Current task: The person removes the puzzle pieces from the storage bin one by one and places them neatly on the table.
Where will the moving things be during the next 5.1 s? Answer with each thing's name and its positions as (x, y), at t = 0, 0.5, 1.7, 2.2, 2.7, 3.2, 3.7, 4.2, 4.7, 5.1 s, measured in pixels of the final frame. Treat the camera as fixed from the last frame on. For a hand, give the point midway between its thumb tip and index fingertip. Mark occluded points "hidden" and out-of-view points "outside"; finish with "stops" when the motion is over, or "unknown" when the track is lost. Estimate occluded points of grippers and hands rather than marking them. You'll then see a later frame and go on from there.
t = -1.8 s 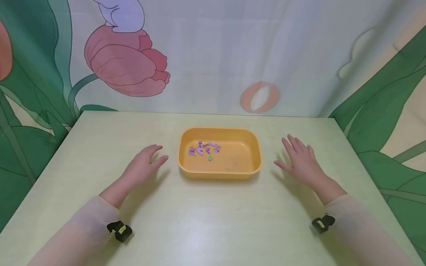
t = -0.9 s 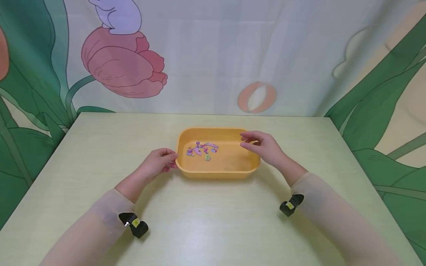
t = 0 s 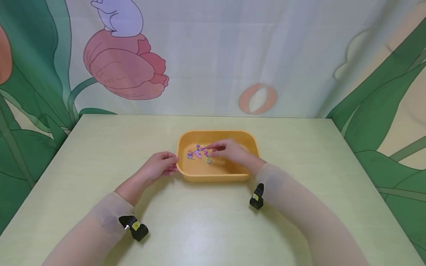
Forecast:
small green puzzle piece: (208, 160) (208, 160) (210, 160) (209, 161) (209, 154) (221, 149) (233, 146) (241, 146) (249, 145) (254, 144)
right hand: (209, 150) (209, 158) (210, 159) (209, 159) (210, 153) (221, 149) (233, 147) (240, 146) (246, 145) (251, 144)

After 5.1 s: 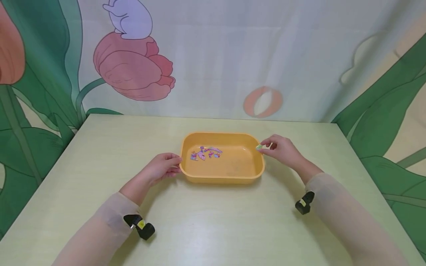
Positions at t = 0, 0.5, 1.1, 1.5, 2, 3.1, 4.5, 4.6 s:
small green puzzle piece: (259, 148) (265, 147) (272, 148) (275, 150) (277, 152) (277, 152) hidden hidden
right hand: (256, 147) (262, 147) (268, 147) (271, 148) (273, 150) (274, 149) (241, 137) (237, 138)

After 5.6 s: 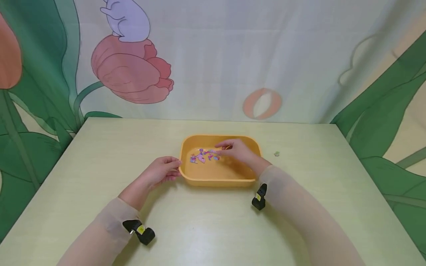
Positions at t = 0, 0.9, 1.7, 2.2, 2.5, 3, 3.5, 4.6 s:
small blue and purple puzzle piece: (216, 158) (217, 161) (216, 158) (226, 150) (234, 149) (244, 148) (253, 146) (272, 147)
right hand: (216, 149) (217, 158) (216, 156) (227, 148) (234, 147) (243, 146) (251, 145) (269, 146)

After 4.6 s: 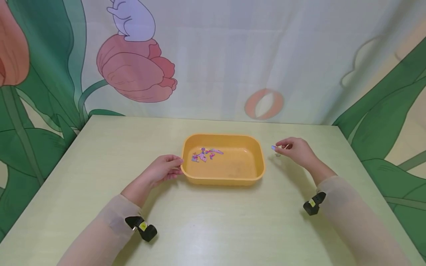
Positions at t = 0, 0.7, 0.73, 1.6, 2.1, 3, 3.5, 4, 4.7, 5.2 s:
small blue and purple puzzle piece: (274, 148) (284, 150) (284, 150) (289, 154) stops
right hand: (270, 147) (280, 148) (280, 148) (285, 152) (284, 151) (283, 145) (280, 143) (267, 140) (246, 140) (227, 143)

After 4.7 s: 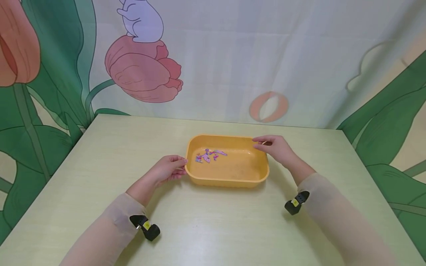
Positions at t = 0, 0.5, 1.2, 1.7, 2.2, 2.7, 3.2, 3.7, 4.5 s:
small pink and magenta puzzle piece: (215, 157) (215, 157) (215, 157) (215, 157) (217, 160) (218, 160) (218, 160) (224, 152) (249, 147)
right hand: (250, 142) (231, 145) (216, 151) (216, 157) (215, 159) (217, 159) (217, 160) (221, 151) (244, 147)

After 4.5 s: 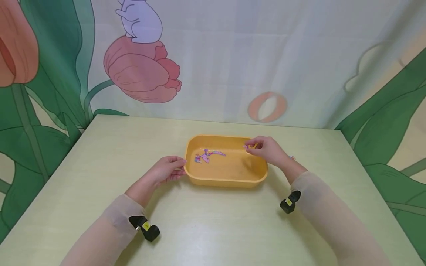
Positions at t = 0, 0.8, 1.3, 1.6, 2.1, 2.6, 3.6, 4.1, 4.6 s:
small pink and magenta puzzle piece: (248, 147) (266, 147) (282, 150) (291, 151) (301, 155) (304, 158) hidden hidden hidden
right hand: (243, 147) (259, 147) (275, 149) (284, 150) (293, 153) (297, 156) (286, 145) (264, 141) (251, 140)

